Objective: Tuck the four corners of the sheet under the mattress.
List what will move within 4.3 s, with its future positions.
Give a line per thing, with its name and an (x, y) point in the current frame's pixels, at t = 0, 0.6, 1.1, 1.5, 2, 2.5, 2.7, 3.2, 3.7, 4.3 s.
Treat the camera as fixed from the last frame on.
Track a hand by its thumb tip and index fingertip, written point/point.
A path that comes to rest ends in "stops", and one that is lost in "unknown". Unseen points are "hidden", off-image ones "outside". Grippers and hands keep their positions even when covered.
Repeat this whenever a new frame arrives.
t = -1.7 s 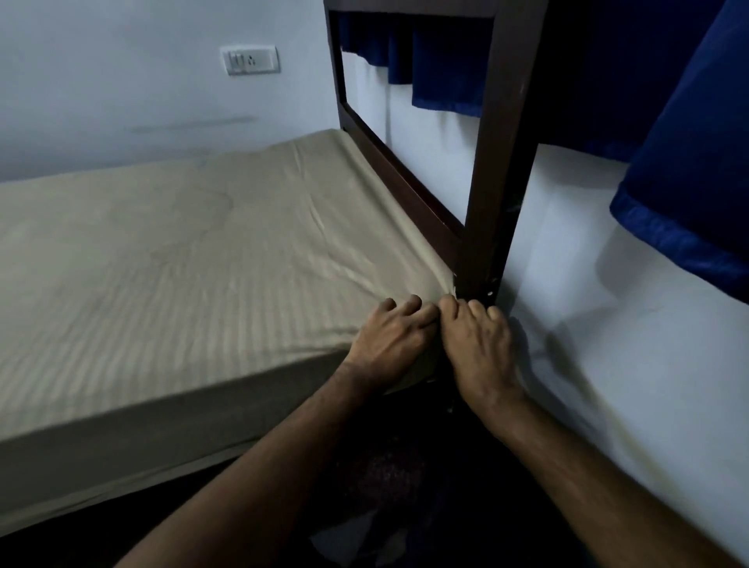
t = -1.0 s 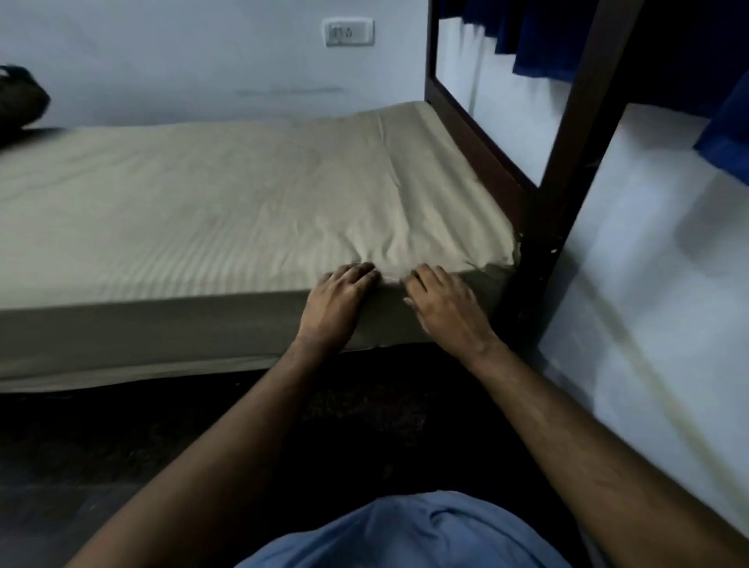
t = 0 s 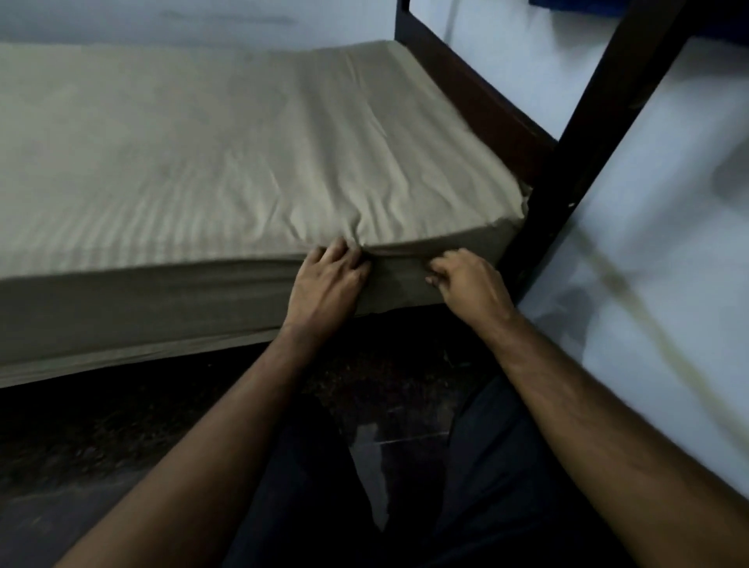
beige striped bed sheet: (222, 176) (270, 196) (270, 195) (273, 191) (268, 191) (256, 195) (233, 203) (139, 213) (139, 205) (151, 208)
left hand: (359, 279)/(363, 269) (344, 332)/(343, 328) (348, 325)/(347, 321) (347, 343)/(354, 336) (375, 337)/(363, 322) (366, 334)/(352, 329) (335, 310)/(325, 323) (214, 357)/(216, 345) (222, 357)/(215, 337) (210, 337)/(206, 333)
right hand: (432, 280)/(435, 276) (403, 326)/(407, 316) (395, 300)/(398, 306) (402, 325)/(399, 328) (398, 328)/(390, 317) (370, 320)/(382, 313) (355, 319)/(363, 323) (247, 362)/(223, 335) (249, 362)/(236, 332) (243, 361)/(234, 324)

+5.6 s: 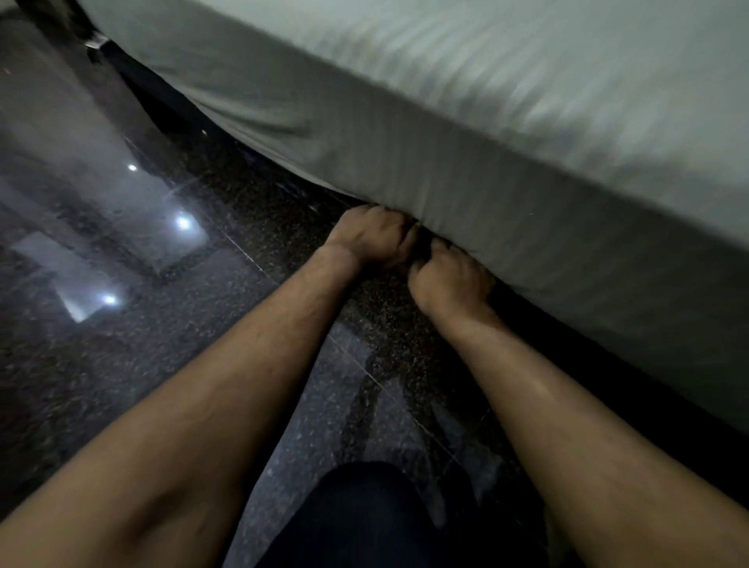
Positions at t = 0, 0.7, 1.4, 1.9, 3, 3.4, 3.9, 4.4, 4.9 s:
beige striped bed sheet: (515, 117) outside (357, 36) (335, 80) (284, 47) (279, 51) (277, 38) (263, 37) (243, 31)
left hand: (418, 222)/(399, 226) (222, 261)/(220, 217) (271, 194)/(266, 163) (283, 181)/(289, 165) (210, 129)/(223, 117) (221, 128)/(237, 114) (188, 129)/(195, 101) (179, 104)/(190, 94) (185, 107)/(194, 98)
right hand: (417, 257)/(434, 245) (300, 232)/(305, 206) (295, 228)/(301, 179) (284, 232)/(313, 177) (239, 167)/(236, 133) (235, 153)/(246, 120) (208, 148)/(215, 133) (197, 123)/(201, 114) (200, 133)/(208, 108)

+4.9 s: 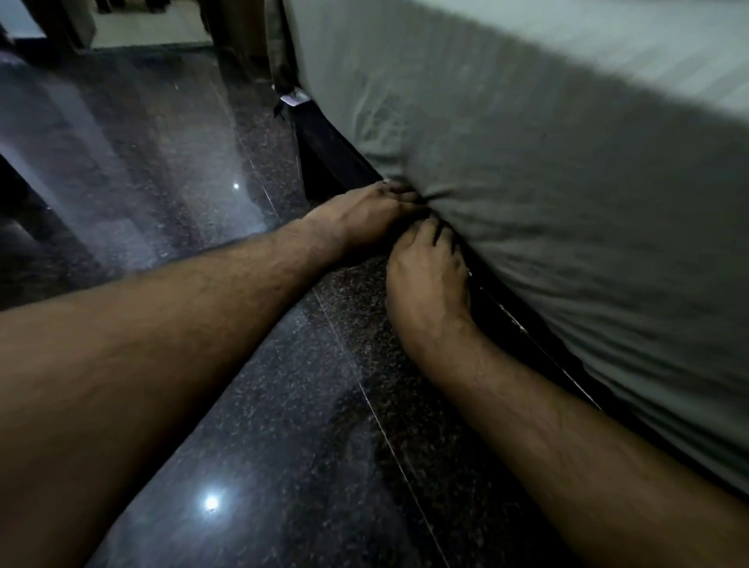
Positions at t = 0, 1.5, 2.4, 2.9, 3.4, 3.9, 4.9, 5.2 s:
beige striped bed sheet: (573, 152) outside stops
left hand: (412, 227)/(421, 212) (722, 45)/outside unknown
right hand: (413, 265)/(438, 232) (683, 132)/(734, 12) unknown

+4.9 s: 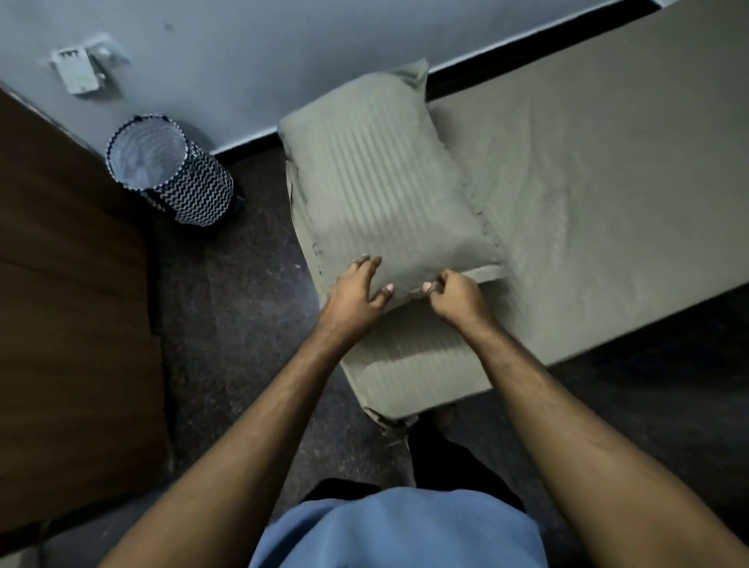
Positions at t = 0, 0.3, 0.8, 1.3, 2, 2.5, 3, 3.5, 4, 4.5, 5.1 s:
beige striped bed sheet: (597, 187) (597, 187) (597, 187) (597, 187) (597, 187) (597, 187) (597, 187) (597, 187) (372, 291) stops
beige striped pillow: (386, 187) (386, 187) (379, 178) (384, 177) (477, 196) (485, 198) (496, 285) stops
beige flanged pillow: hidden hidden (371, 332) hidden hidden hidden (439, 276) stops
left hand: (390, 284)/(375, 256) (419, 245)/(407, 220) (426, 237)/(403, 215) (423, 265)/(410, 205) (514, 283)/(526, 226) (478, 254)/(483, 233) (345, 291)/(359, 271) (347, 374)/(367, 356) (353, 376)/(357, 376) (346, 390)/(361, 384) (353, 397)/(366, 387)
right hand: (426, 287)/(437, 291) (437, 251)/(443, 276) (436, 257)/(439, 263) (452, 227)/(452, 225) (587, 236)/(598, 239) (487, 266)/(523, 259) (367, 286)/(397, 287) (361, 379)/(384, 373) (362, 400)/(367, 399) (362, 406)/(364, 406) (352, 400)/(370, 391)

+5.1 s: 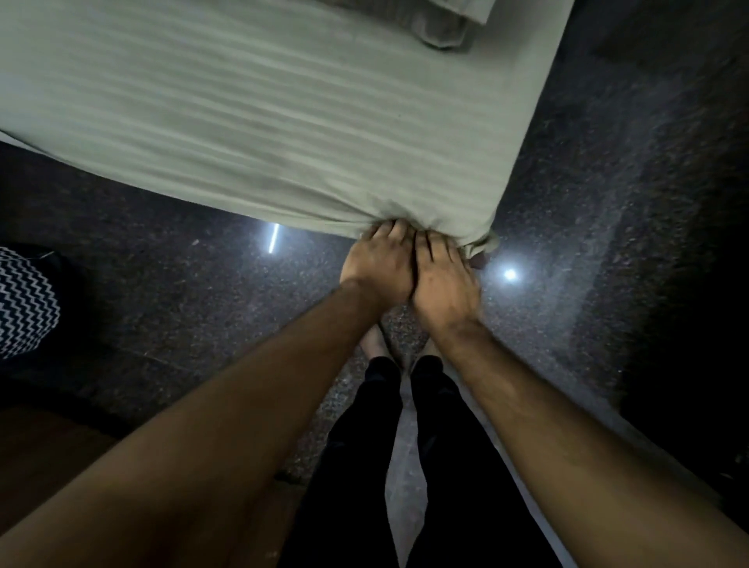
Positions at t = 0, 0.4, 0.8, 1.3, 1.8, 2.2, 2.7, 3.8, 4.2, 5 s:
beige striped bed sheet: (281, 105) (302, 103) (321, 115) (316, 112) (327, 107) (342, 112) (380, 118) (453, 185) (452, 193) (464, 205)
right hand: (416, 267)/(422, 235) (411, 250)/(420, 233) (441, 280)/(456, 251) (420, 263)/(431, 250) (480, 284)/(478, 258) (493, 253)/(489, 229) (511, 251)/(493, 236) (497, 237)/(486, 233) (480, 258)/(471, 241) (495, 263)/(466, 246)

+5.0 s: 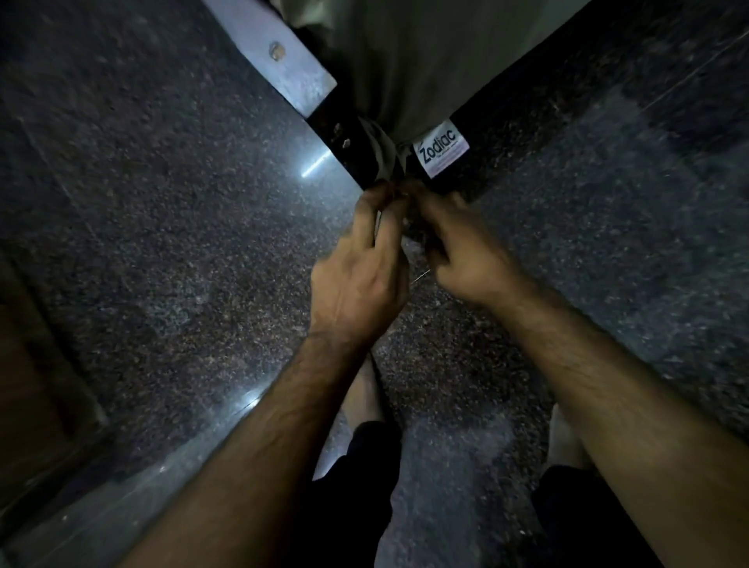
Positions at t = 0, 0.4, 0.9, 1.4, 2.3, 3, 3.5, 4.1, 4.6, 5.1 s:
beige striped bed sheet: (421, 53) (438, 25) (435, 20) outside hidden hidden outside outside outside outside
left hand: (397, 247)/(396, 201) (388, 242)/(397, 168) (427, 213)/(404, 191) (426, 228)/(395, 150) outside outside outside outside outside outside
right hand: (433, 243)/(404, 181) (402, 206)/(383, 154) (427, 194)/(408, 152) (499, 179)/(479, 95) outside outside outside outside outside outside

